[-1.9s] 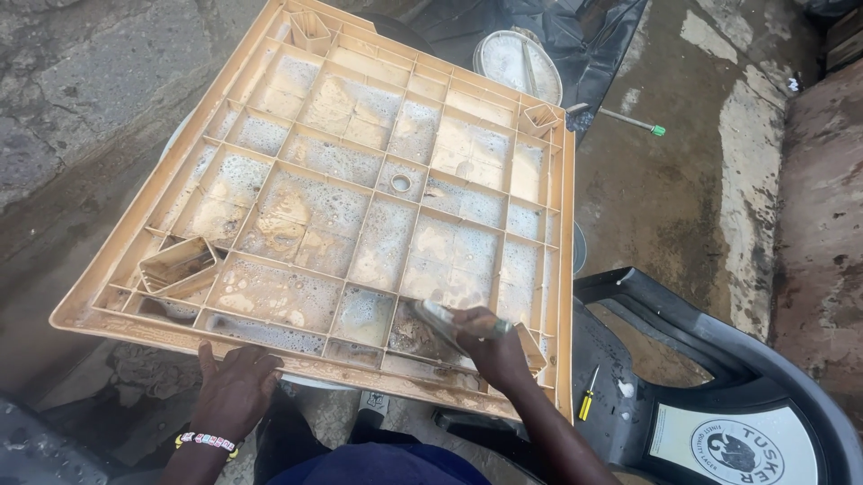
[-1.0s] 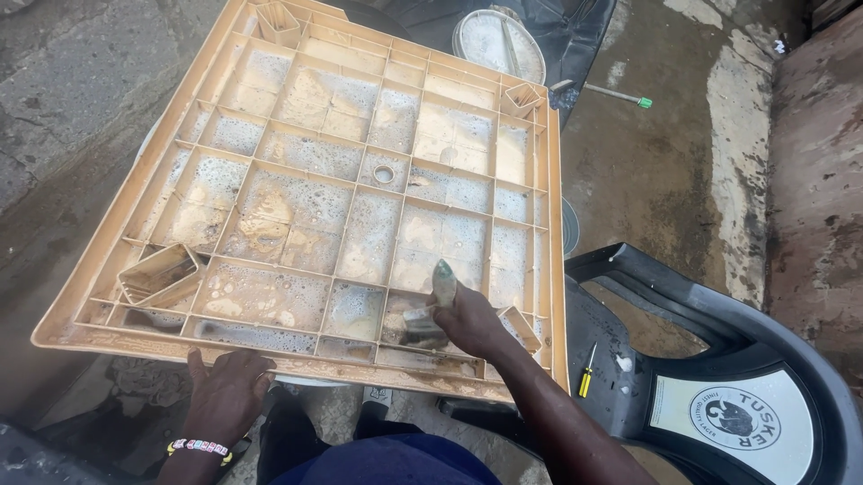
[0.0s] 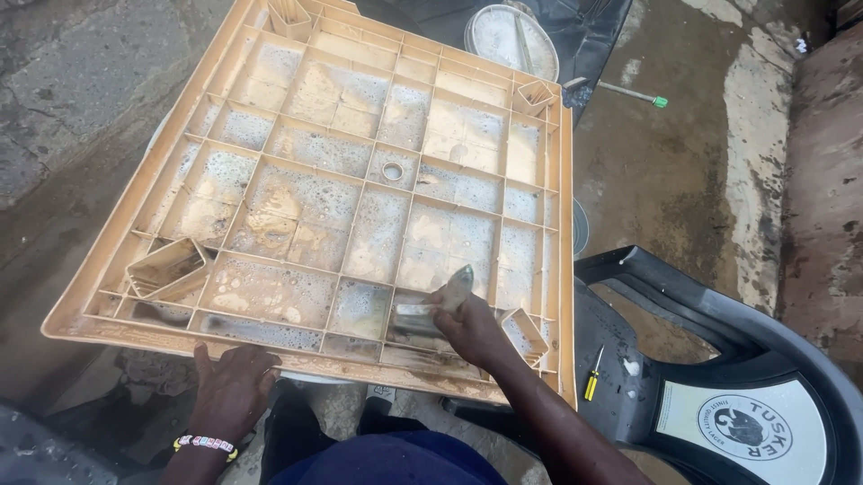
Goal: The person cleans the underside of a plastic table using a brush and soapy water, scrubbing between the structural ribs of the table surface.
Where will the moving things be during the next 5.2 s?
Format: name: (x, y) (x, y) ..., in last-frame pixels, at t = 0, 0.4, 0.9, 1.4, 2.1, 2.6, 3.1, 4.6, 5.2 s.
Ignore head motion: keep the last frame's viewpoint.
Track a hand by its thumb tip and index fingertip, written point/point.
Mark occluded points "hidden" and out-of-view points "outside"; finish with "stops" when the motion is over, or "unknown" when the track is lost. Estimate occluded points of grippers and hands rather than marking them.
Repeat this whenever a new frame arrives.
paintbrush with green-tipped wooden handle: (438, 306) (458, 301) (457, 289) (420, 313) (446, 318) (428, 311) (472, 326) (437, 316) (434, 315)
right hand: (429, 309)/(425, 314) (448, 301)/(445, 304) (452, 293)/(447, 297) (422, 327)/(418, 322) (439, 317)/(437, 320) (429, 322)/(425, 319) (506, 338)/(497, 326) (452, 354)/(454, 319) (447, 354)/(454, 323)

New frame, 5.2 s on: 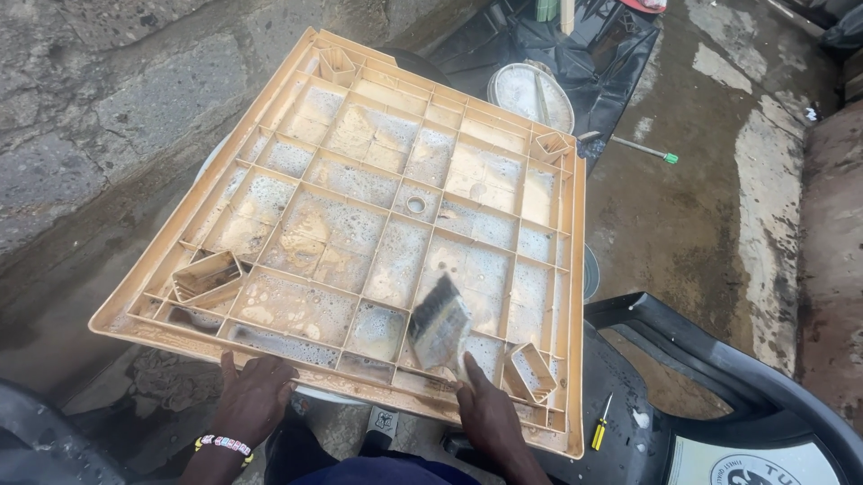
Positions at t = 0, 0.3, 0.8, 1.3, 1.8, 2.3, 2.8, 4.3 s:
paintbrush with green-tipped wooden handle: (449, 344) (452, 345) (446, 344) (470, 342) (505, 354) (452, 373) (461, 354) (470, 341)
right hand: (460, 382)/(467, 353) (461, 385)/(468, 352) (466, 373)/(467, 346) (477, 375)/(481, 348) (527, 379)/(519, 366) (450, 405)/(450, 393) (469, 344)/(467, 353) (489, 343)/(473, 329)

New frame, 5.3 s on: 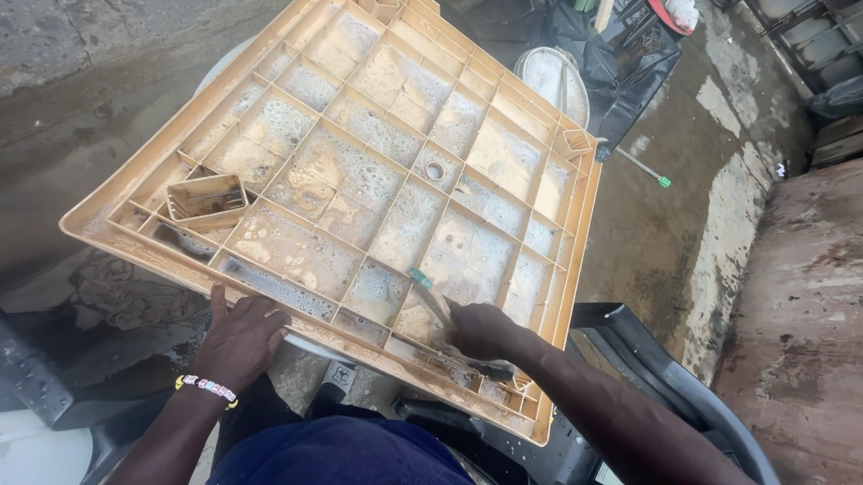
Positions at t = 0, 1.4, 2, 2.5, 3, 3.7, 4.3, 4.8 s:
paintbrush with green-tipped wooden handle: (456, 326) (476, 340) (488, 325) (454, 325) (459, 334) (489, 334) stops
right hand: (453, 340)/(454, 320) (471, 327)/(483, 354) (487, 337)/(486, 342) (448, 332)/(451, 340) (452, 341)/(477, 358) (486, 323)/(489, 326) (471, 334)/(481, 347) (473, 328)/(482, 343)

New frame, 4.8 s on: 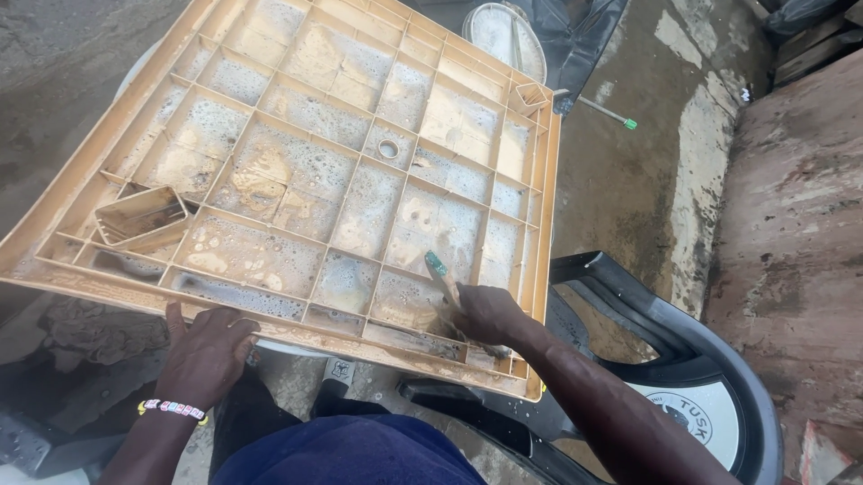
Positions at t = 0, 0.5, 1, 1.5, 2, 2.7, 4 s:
paintbrush with green-tipped wooden handle: (458, 303) (465, 299) (449, 280) (353, 283) stops
right hand: (441, 300)/(453, 314) (441, 297)/(456, 307) (425, 277)/(434, 280) (360, 280)/(349, 272) (363, 279)/(338, 273) (344, 292)/(345, 292) (370, 288)/(344, 273)

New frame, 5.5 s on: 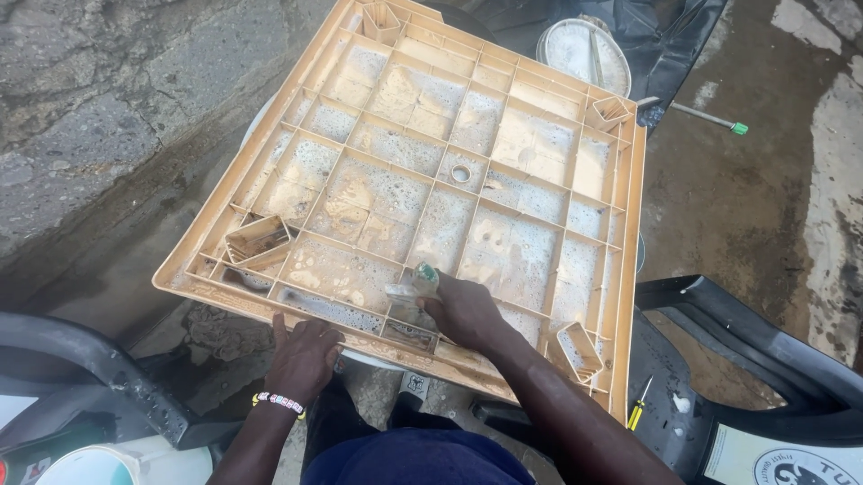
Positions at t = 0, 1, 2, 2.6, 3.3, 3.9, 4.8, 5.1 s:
paintbrush with green-tipped wooden handle: (417, 291) (424, 328) (427, 304) (426, 280) (415, 280) (404, 273) (397, 282) (458, 239)
right hand: (421, 303)/(433, 308) (422, 333)/(413, 331) (441, 298)/(423, 300) (437, 281)/(430, 264) (431, 283)/(415, 265) (421, 288)/(403, 265) (423, 278)/(410, 279) (452, 243)/(456, 245)

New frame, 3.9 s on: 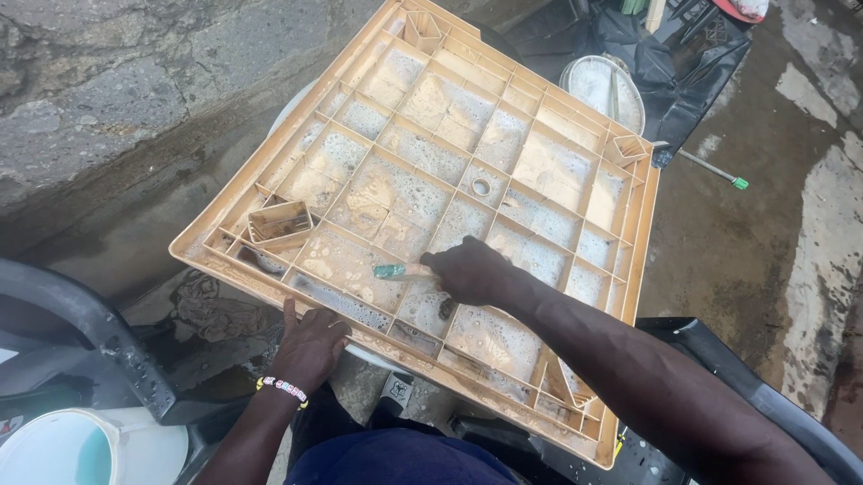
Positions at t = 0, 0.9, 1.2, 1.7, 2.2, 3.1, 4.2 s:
paintbrush with green-tipped wooden handle: (422, 275) (415, 282) (484, 249) (430, 302) (461, 307) (409, 338) (417, 366)
right hand: (437, 292)/(422, 267) (441, 282)/(428, 281) (479, 251)/(481, 254) (445, 307)/(444, 314) (449, 302)/(458, 306) (416, 351)/(422, 352) (417, 367)/(416, 374)

